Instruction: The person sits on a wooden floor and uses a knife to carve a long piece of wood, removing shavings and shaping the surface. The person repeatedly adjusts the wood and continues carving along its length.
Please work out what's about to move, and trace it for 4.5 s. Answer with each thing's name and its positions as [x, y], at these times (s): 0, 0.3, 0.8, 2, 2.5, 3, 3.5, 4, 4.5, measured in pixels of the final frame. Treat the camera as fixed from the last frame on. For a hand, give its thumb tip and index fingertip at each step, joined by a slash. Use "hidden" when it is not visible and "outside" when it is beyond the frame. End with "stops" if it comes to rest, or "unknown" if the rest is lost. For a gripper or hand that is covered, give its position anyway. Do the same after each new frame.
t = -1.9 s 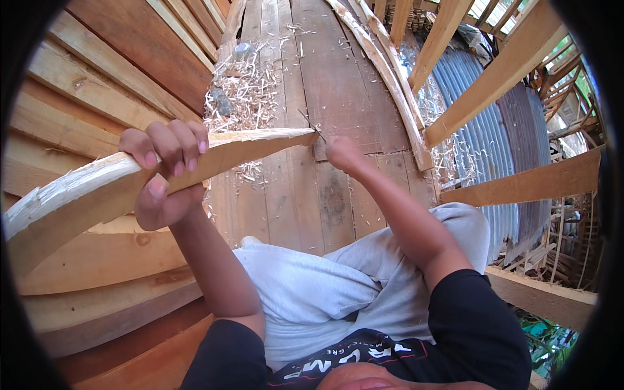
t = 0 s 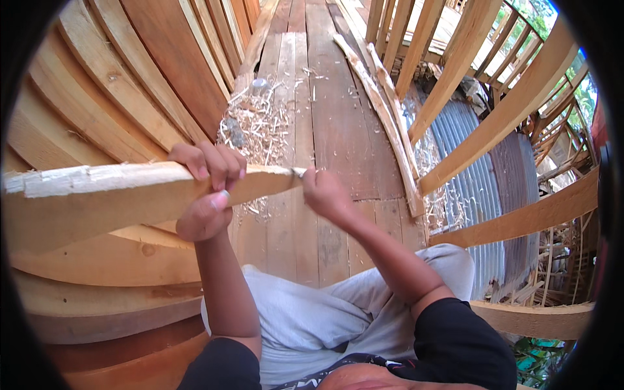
long tapered wooden plank: [175, 190] [179, 183] [177, 186] [191, 179] [190, 181] [186, 183] [187, 184] [183, 184] [187, 179]
dark-bladed carving knife: [296, 175] [313, 165] [317, 165] [329, 169] [315, 165] [316, 164] [312, 165] [302, 165] [319, 167]
left hand: [221, 199]/[200, 169] [229, 196]/[207, 164] [222, 200]/[202, 167] [225, 196]/[201, 162] [223, 201]/[199, 164] [220, 205]/[196, 170] [223, 201]/[197, 165] [218, 203]/[195, 167] [208, 188]/[170, 132]
right hand: [315, 171]/[316, 189] [330, 173]/[329, 191] [324, 182]/[329, 188] [340, 179]/[342, 188] [332, 176]/[331, 191] [330, 175]/[332, 187] [326, 180]/[328, 187] [320, 177]/[321, 185] [334, 175]/[334, 187]

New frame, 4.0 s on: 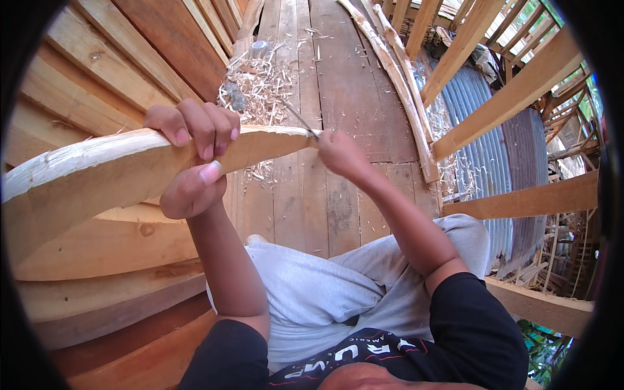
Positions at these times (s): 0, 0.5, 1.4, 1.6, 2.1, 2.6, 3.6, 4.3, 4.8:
long tapered wooden plank: [164, 158] [166, 151] [158, 156] [152, 161] [157, 159] [142, 145] [138, 139] [156, 164] [182, 171]
dark-bladed carving knife: [306, 127] [324, 129] [306, 137] [306, 136] [333, 135] [341, 141] [353, 158] [341, 149] [334, 145]
left hand: [207, 175]/[176, 135] [189, 158]/[145, 101] [161, 181]/[172, 139] [183, 135]/[173, 132] [190, 147]/[185, 139] [204, 139]/[193, 122] [209, 133]/[195, 117] [190, 182]/[195, 144] [172, 202]/[209, 156]
right hand: [325, 139]/[327, 148] [341, 137]/[341, 150] [325, 135]/[325, 158] [329, 136]/[329, 156] [348, 152]/[344, 154] [351, 150]/[354, 167] [372, 161]/[374, 184] [346, 152]/[357, 174] [346, 151]/[350, 169]

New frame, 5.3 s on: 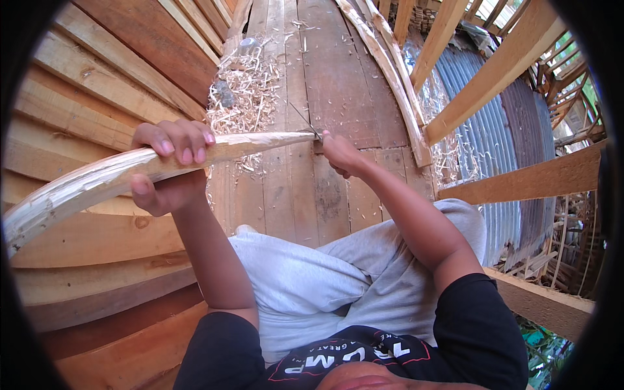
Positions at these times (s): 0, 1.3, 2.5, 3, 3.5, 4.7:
long tapered wooden plank: [141, 164] [123, 145] [124, 127] [134, 126] [122, 117] [104, 119]
dark-bladed carving knife: [312, 128] [329, 152] [345, 144] [349, 138] [339, 150] [339, 154]
left hand: [133, 190]/[163, 152] [166, 133]/[176, 123] [175, 106]/[184, 101] [177, 104]/[181, 102] [187, 102]/[183, 97] [176, 102]/[166, 99]
right hand: [326, 134]/[332, 154] [340, 140]/[345, 161] [353, 165]/[358, 159] [356, 161]/[360, 158] [354, 158]/[358, 157] [349, 155]/[353, 172]

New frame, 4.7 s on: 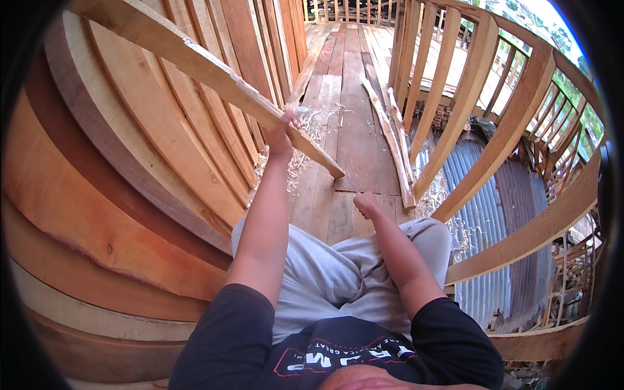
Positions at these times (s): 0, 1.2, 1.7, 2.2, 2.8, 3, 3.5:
long tapered wooden plank: [249, 100] [264, 120] stops
dark-bladed carving knife: [351, 192] [339, 167] [337, 166] [337, 167] [332, 150] [347, 127] [350, 131]
left hand: [291, 112]/[282, 110] [282, 119]/[286, 121] [277, 121]/[283, 122] [277, 122]/[283, 122] [277, 125]/[284, 124] [277, 125]/[285, 124] [274, 120]/[284, 128]
right hand: [358, 194]/[359, 206] [342, 180]/[338, 190] [343, 179]/[342, 189] [342, 179]/[343, 188] [337, 157]/[337, 171] [351, 138]/[347, 155] [356, 143]/[352, 160]

